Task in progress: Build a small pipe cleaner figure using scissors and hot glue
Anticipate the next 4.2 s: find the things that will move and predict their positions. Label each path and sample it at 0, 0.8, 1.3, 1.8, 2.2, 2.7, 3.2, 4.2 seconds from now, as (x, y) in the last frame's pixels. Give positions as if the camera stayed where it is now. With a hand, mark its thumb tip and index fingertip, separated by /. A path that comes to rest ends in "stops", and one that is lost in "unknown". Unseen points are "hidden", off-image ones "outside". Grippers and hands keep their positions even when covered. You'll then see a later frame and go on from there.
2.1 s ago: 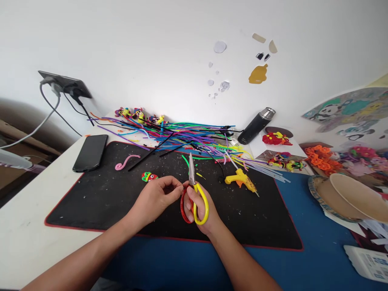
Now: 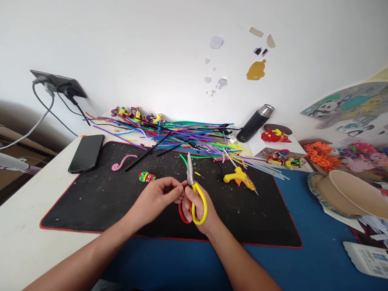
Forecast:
red and yellow scissors: (192, 192) (192, 193) (192, 192) (193, 192) (192, 192) (193, 192) (193, 192) (179, 203)
tiny black pipe cleaner piece: (184, 188) (184, 189) (184, 189) (185, 189) (184, 190) (184, 190) (177, 184) (166, 172)
left hand: (188, 187)/(182, 196) (187, 188)/(182, 196) (187, 188)/(183, 196) (189, 189)/(184, 197) (187, 192)/(183, 198) (186, 192)/(181, 197) (180, 182)/(175, 188) (165, 174)/(164, 178)
right hand: (186, 186)/(182, 187) (186, 186)/(181, 188) (187, 186)/(182, 187) (188, 185)/(182, 187) (187, 186)/(182, 187) (189, 184)/(182, 186) (195, 183)/(182, 187) (168, 194)/(168, 200)

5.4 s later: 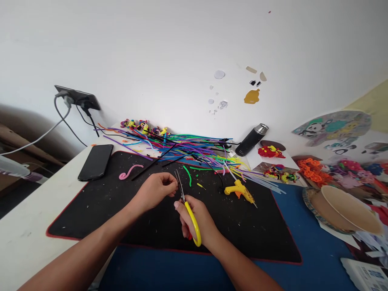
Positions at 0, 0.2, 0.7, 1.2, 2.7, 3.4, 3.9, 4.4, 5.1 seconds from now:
red and yellow scissors: (187, 208) (186, 207) (195, 201) (163, 221) (167, 222) stops
tiny black pipe cleaner piece: (179, 185) (180, 185) (174, 181) (179, 182) (189, 189) (186, 191) (190, 189) (188, 190) (187, 191)
left hand: (179, 185)/(176, 189) (181, 185)/(178, 188) (177, 179)/(172, 185) (182, 182)/(177, 187) (192, 187)/(187, 191) (190, 193)/(183, 197) (185, 194)/(181, 197) (182, 195)/(181, 197) (162, 193)/(153, 180)
right hand: (171, 201)/(179, 210) (171, 200)/(180, 210) (182, 197)/(184, 202) (166, 218)/(166, 213) (189, 189)/(188, 193) (188, 191)/(186, 192) (192, 190)/(190, 193) (191, 192)/(188, 194) (189, 193)/(188, 196)

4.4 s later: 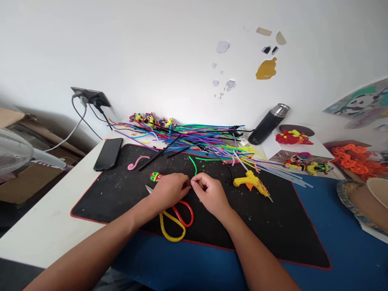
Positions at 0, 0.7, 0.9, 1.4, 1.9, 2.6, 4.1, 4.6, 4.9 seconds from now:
yellow hot glue gun: (253, 182) (253, 182) (253, 182) (253, 182) (253, 182) (253, 182) (260, 183) (251, 178) (230, 167)
green and red pipe cleaner figure: (156, 177) (159, 178) (160, 176) (178, 168) (182, 167) stops
left hand: (186, 186)/(186, 188) (165, 183)/(157, 170) (168, 180)/(164, 170) (185, 173)/(187, 161) (180, 171)/(180, 174) (188, 190)/(184, 194) (247, 192)/(252, 192) (247, 216)/(258, 215) (231, 216)/(237, 215)
right hand: (194, 183)/(192, 185) (192, 183)/(191, 187) (193, 183)/(191, 187) (194, 183)/(192, 185) (195, 183)/(192, 185) (188, 187)/(186, 189) (255, 184)/(244, 190) (249, 189)/(245, 200) (239, 175)/(227, 190)

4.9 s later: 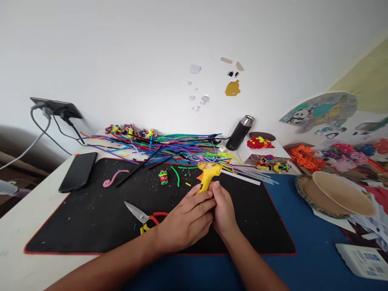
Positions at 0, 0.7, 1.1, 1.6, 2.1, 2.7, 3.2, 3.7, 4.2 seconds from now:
yellow hot glue gun: (209, 174) (204, 167) (206, 168) (219, 165) (208, 174) (208, 177) stops
tiny black pipe cleaner piece: hidden hidden hidden (168, 164) (178, 168) stops
left hand: (211, 220)/(216, 219) (201, 213)/(207, 209) (203, 215)/(208, 215) (170, 163)/(165, 166) (180, 168)/(175, 172) (181, 171)/(177, 174) (182, 173)/(178, 175) (182, 172)/(178, 175) (180, 169)/(176, 171)
right hand: (214, 181)/(207, 196) (203, 170)/(199, 185) (201, 171)/(199, 181) (213, 171)/(209, 169) (203, 178)/(197, 183) (203, 179)/(197, 193) (199, 182)/(196, 198) (200, 181)/(198, 199) (200, 180)/(195, 197)

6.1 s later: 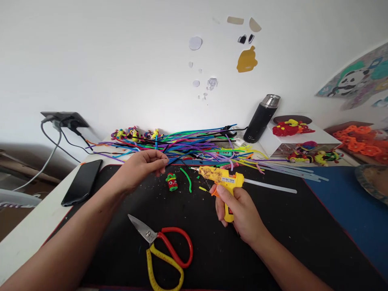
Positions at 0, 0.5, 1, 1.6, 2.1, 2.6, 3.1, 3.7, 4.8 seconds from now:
tiny black pipe cleaner piece: (169, 160) (181, 171) (186, 175) stops
left hand: (172, 162)/(167, 166) (184, 174)/(180, 177) (189, 177)/(185, 181) stops
right hand: (217, 183)/(211, 201) (215, 186)/(219, 216) (213, 189)/(213, 213) (213, 189)/(216, 216) (213, 189)/(222, 223) (212, 189)/(221, 223) (213, 190)/(221, 225) (212, 190)/(221, 224) (213, 190)/(222, 232)

